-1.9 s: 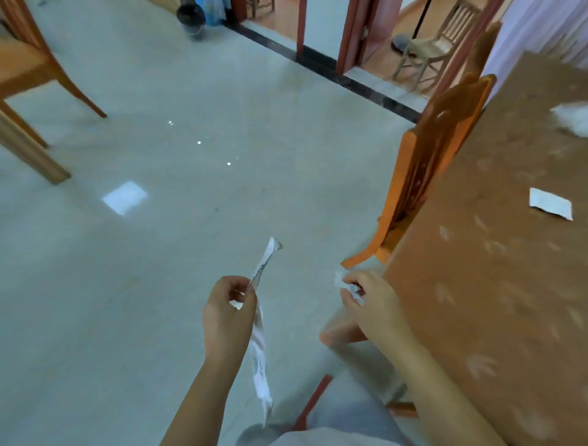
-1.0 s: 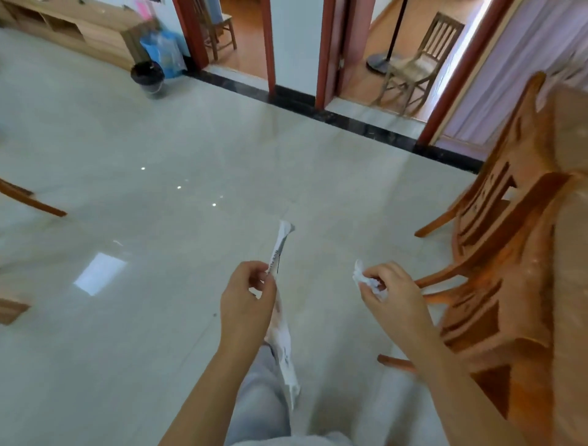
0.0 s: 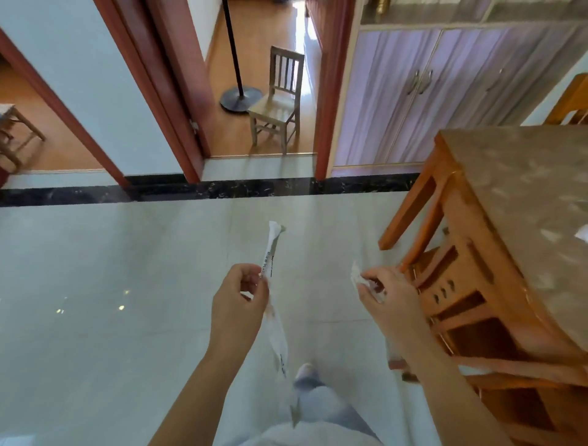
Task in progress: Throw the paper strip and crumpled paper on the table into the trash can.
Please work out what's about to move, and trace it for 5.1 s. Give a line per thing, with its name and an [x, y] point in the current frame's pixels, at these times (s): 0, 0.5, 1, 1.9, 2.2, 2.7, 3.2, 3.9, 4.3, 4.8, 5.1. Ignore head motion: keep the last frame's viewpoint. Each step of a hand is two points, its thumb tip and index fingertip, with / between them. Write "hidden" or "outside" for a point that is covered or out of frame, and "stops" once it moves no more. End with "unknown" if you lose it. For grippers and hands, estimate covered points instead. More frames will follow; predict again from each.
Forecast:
long white paper strip: [273, 315] [304, 140] [339, 54] outside outside outside outside outside outside outside outside
small crumpled white paper: [365, 281] [365, 152] [389, 77] [522, 31] [560, 21] outside outside hidden hidden hidden hidden
left hand: [263, 275]/[266, 275] [300, 130]/[303, 123] [340, 57]/[342, 51] [497, 10]/[502, 1] [540, 7]/[545, 4] outside outside outside outside outside outside
right hand: [360, 282]/[361, 277] [360, 154]/[362, 151] [386, 77]/[388, 77] [518, 32]/[522, 30] [555, 21]/[560, 20] outside outside outside outside outside outside

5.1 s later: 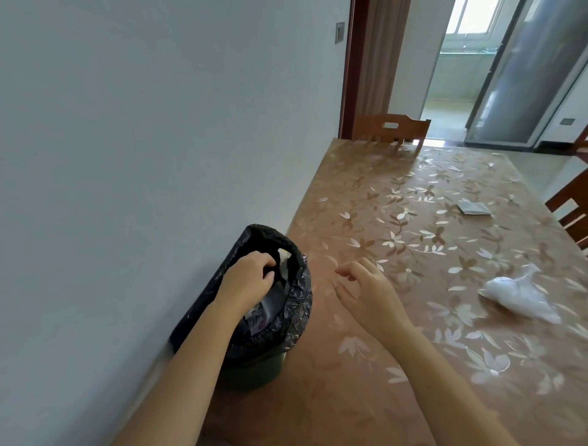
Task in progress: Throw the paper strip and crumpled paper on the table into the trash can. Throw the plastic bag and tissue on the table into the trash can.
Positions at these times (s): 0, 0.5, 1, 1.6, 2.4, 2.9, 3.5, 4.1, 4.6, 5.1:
left hand: [270, 269]/[274, 261] [369, 367]/[371, 355] outside outside outside outside outside outside [587, 215]/[582, 216] outside
right hand: [336, 279]/[335, 269] [406, 369]/[410, 353] outside outside outside outside outside outside/[576, 185] [502, 200]/[489, 199] [492, 210]/[484, 211]

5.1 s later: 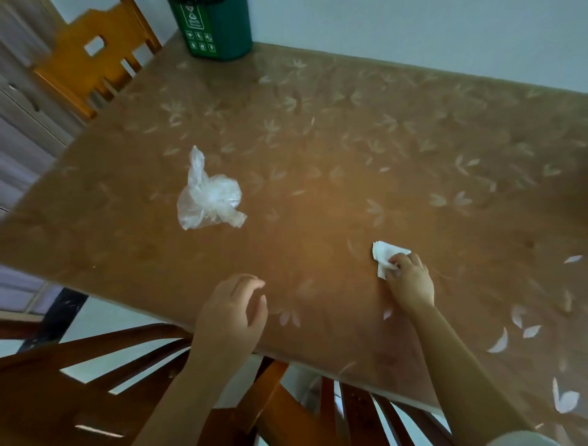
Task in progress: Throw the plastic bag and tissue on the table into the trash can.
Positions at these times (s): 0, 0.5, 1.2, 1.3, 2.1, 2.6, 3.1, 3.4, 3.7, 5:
folded white tissue: [389, 257] [307, 291] [247, 240] [247, 231] [249, 245] [114, 251] outside outside outside [1, 43]
clear plastic bag: [210, 198] [210, 198] [210, 199] [215, 199] [200, 211] outside outside outside outside outside
left hand: [263, 296]/[263, 287] [157, 309]/[163, 293] [161, 218]/[160, 207] [173, 206]/[171, 193] [164, 207]/[166, 205] outside outside outside outside outside
right hand: [393, 270]/[392, 261] [316, 300]/[317, 305] [252, 249]/[249, 253] [254, 241]/[247, 242] [254, 254]/[252, 257] [122, 257]/[114, 268] outside outside outside outside

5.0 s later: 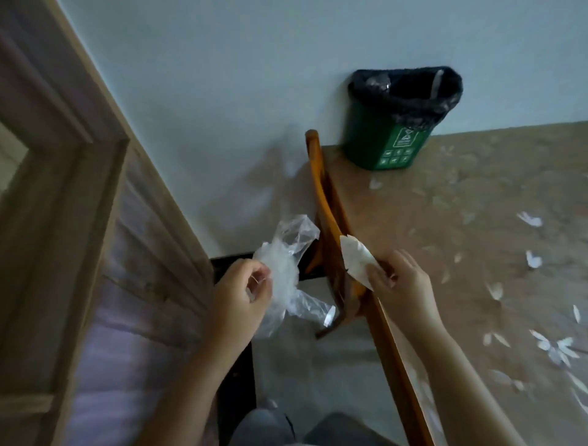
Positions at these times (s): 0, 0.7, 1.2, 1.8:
folded white tissue: [359, 260] [386, 124] [422, 68] hidden
clear plastic bag: [280, 276] [320, 99] [344, 67] [369, 32]
left hand: [271, 277]/[269, 275] [312, 97]/[311, 90] [335, 69]/[337, 55] [364, 27]/[363, 20]
right hand: [373, 269]/[373, 270] [395, 132]/[392, 126] [431, 68]/[433, 66] [441, 79]/[444, 75]

